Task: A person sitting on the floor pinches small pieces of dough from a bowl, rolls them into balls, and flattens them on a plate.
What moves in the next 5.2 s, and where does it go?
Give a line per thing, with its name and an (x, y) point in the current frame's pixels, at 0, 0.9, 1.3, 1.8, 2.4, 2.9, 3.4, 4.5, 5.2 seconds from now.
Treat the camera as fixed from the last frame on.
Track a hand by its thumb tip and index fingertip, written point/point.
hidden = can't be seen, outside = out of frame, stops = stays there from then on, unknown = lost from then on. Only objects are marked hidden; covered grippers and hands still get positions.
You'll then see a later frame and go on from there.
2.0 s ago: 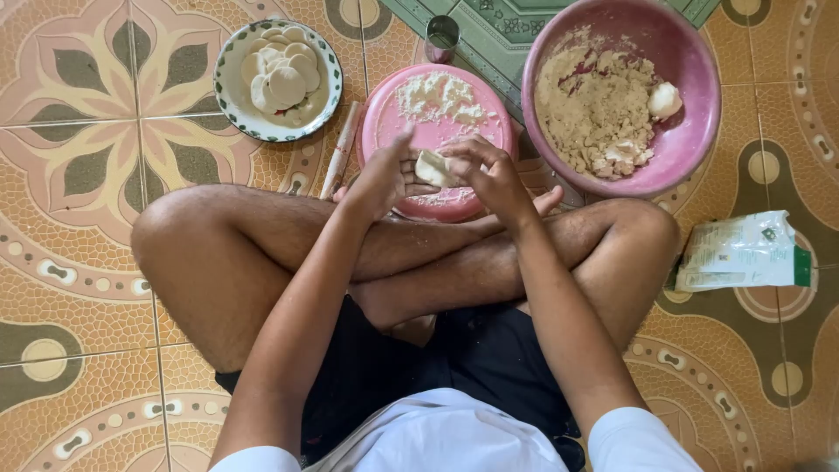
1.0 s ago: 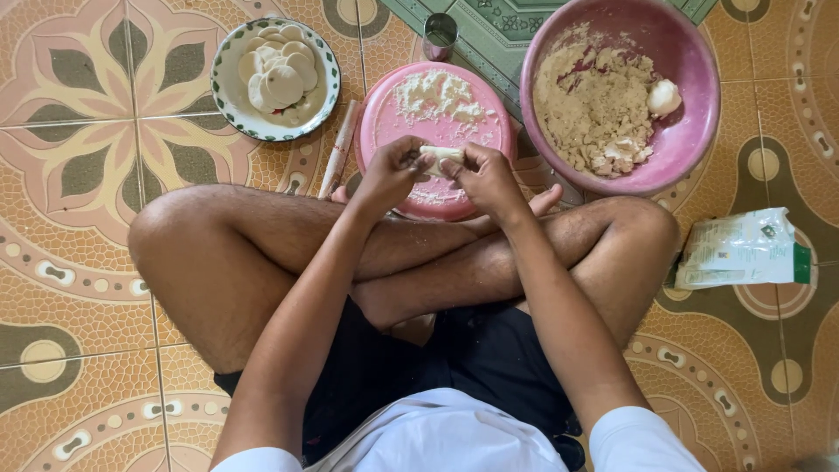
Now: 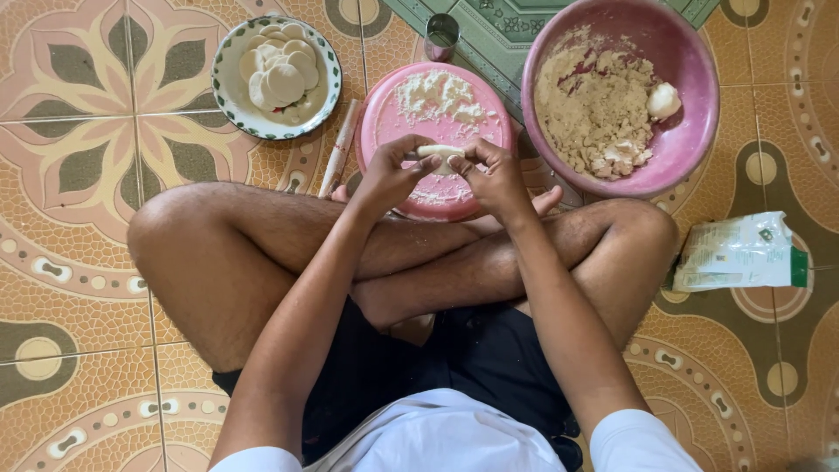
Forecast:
left hand: (444, 165)/(441, 151) (432, 168)/(433, 154) (437, 171)/(433, 155) (434, 171)/(433, 165) (448, 180)/(443, 168) (442, 177)/(442, 174) (429, 166)/(430, 159) (422, 152)/(419, 147) (435, 162)/(432, 153)
right hand: (448, 160)/(452, 161) (439, 164)/(444, 151) (435, 161)/(439, 153) (434, 165)/(437, 158) (451, 153)/(452, 155) (451, 153)/(455, 158) (453, 168)/(446, 152) (445, 179)/(441, 143) (447, 159)/(448, 163)

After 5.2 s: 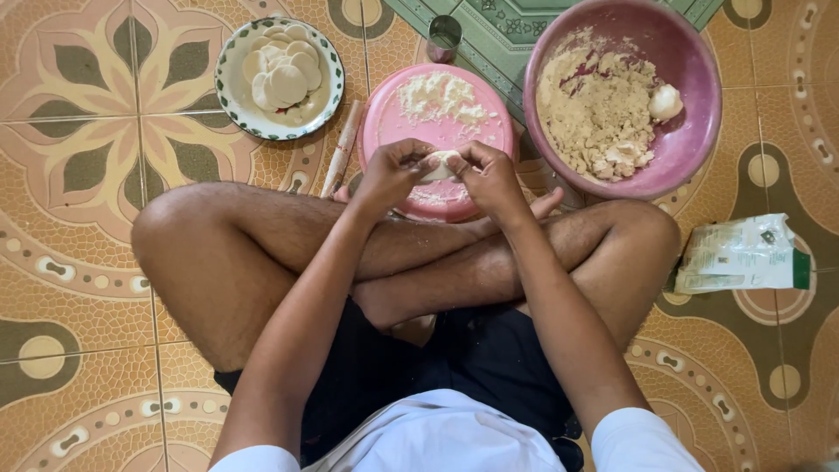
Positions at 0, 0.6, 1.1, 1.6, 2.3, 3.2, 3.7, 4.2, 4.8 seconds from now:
left hand: (437, 161)/(433, 152) (439, 169)/(434, 157) (440, 165)/(438, 150) (434, 171)/(435, 163) (442, 166)/(439, 156) (446, 177)/(441, 168) (440, 172)/(438, 166) (438, 163)/(436, 162) (417, 138)/(426, 151)
right hand: (448, 157)/(449, 162) (451, 156)/(451, 160) (452, 150)/(449, 147) (452, 155)/(452, 154) (437, 170)/(445, 172) (449, 153)/(454, 156) (443, 160)/(447, 158) (445, 162)/(447, 156) (444, 167)/(443, 154)

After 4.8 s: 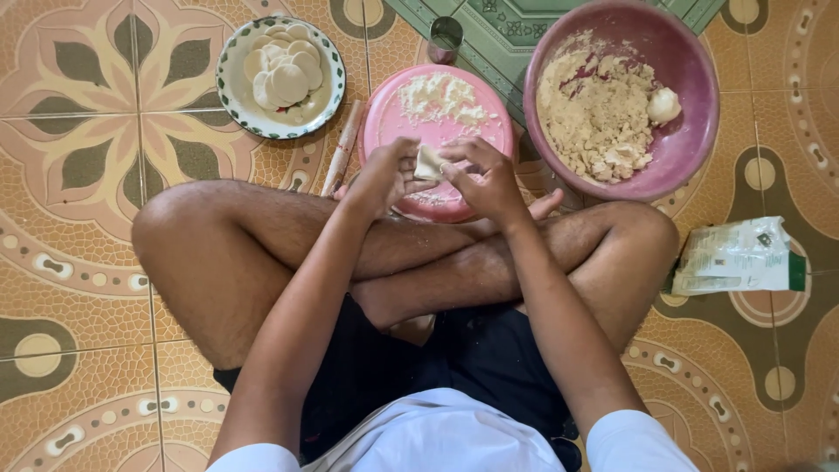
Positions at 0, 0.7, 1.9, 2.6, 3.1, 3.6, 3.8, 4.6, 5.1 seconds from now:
small piece of white dough: (430, 164) (444, 157) (443, 157) (444, 156) (448, 152) (443, 160) stops
left hand: (416, 137)/(425, 150) (434, 157)/(431, 151) (434, 156)/(432, 147) (436, 166)/(429, 139) (439, 167)/(440, 153) (433, 167)/(435, 160) (443, 171)/(443, 162) (442, 174)/(435, 173) (439, 163)/(435, 160)
right hand: (443, 166)/(442, 154) (450, 159)/(461, 167) (456, 154)/(454, 162) (451, 154)/(454, 158) (447, 161)/(453, 160) (439, 175)/(446, 151) (453, 157)/(454, 159) (452, 153)/(456, 153) (449, 160)/(455, 152)

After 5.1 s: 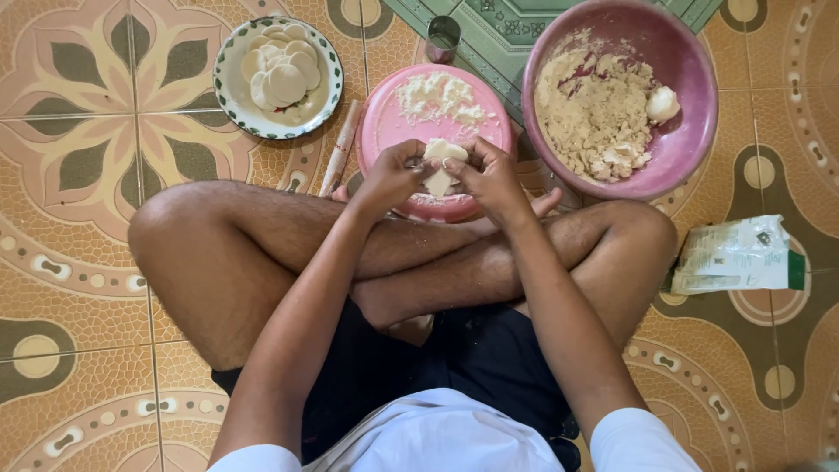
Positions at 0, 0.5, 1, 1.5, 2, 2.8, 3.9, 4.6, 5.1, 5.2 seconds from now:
left hand: (439, 163)/(435, 160) (426, 155)/(421, 151) (442, 170)/(431, 146) (435, 165)/(428, 151) (432, 161)/(429, 155) (430, 159)/(426, 150) (445, 159)/(439, 145) (428, 169)/(431, 159) (439, 179)/(432, 178) (443, 178)/(436, 179)
right hand: (449, 160)/(455, 152) (437, 182)/(442, 144) (448, 159)/(453, 143) (449, 154)/(450, 147) (442, 163)/(451, 150) (447, 159)/(452, 161) (446, 158)/(452, 163) (441, 166)/(450, 163) (451, 158)/(455, 157) (455, 156)/(457, 161)

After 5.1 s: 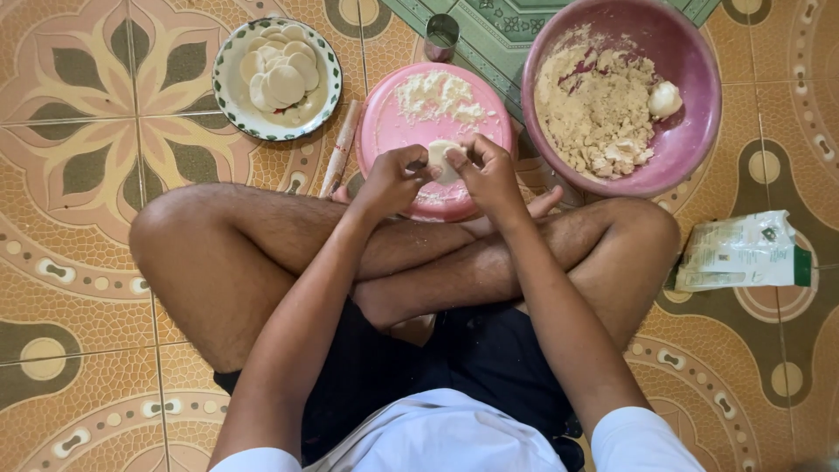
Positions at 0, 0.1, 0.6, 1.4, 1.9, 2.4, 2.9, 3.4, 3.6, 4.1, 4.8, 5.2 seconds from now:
left hand: (436, 177)/(429, 176) (440, 176)/(433, 176) (443, 166)/(438, 155) (415, 151)/(421, 146) (431, 152)/(428, 139) (435, 157)/(433, 153) (435, 164)/(434, 152) (434, 168)/(434, 160) (432, 165)/(432, 159) (443, 164)/(436, 147) (438, 180)/(422, 179) (433, 161)/(431, 163)
right hand: (447, 155)/(451, 154) (452, 153)/(454, 158) (447, 157)/(452, 158) (447, 163)/(450, 175) (449, 157)/(454, 164) (441, 164)/(450, 170) (440, 167)/(443, 167) (439, 172)/(445, 175) (435, 169)/(439, 171) (443, 159)/(443, 160) stops

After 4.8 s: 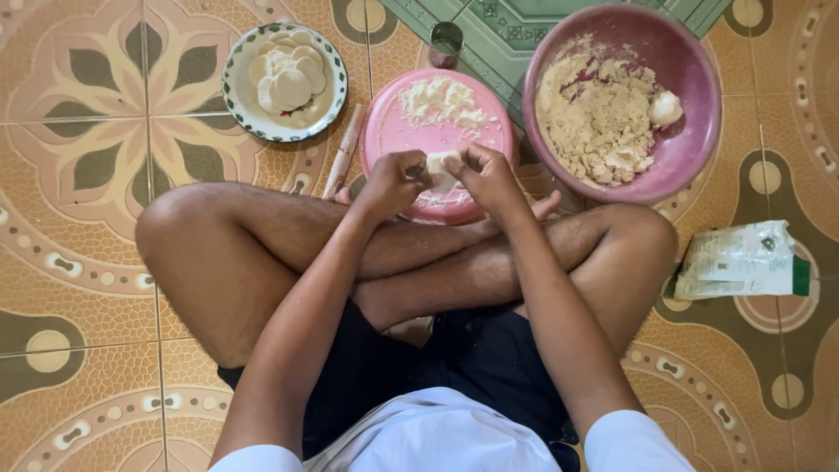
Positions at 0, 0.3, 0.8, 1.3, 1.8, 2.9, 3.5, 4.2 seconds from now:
small piece of white dough: (442, 168) (439, 160) (435, 159) (435, 163) (432, 167) (438, 170) (463, 180) (462, 175)
left hand: (439, 184)/(424, 182) (434, 164)/(432, 166) (434, 170)/(427, 148) (425, 171)/(422, 160) (430, 176)/(427, 168) (441, 174)/(440, 161) (451, 175)/(458, 166) (456, 171)/(461, 164)
right hand: (443, 162)/(446, 166) (441, 159)/(447, 161) (444, 158)/(449, 157) (443, 156)/(451, 159) (432, 173)/(437, 167) (444, 169)/(446, 170) (469, 176)/(464, 179) (468, 169)/(471, 173)

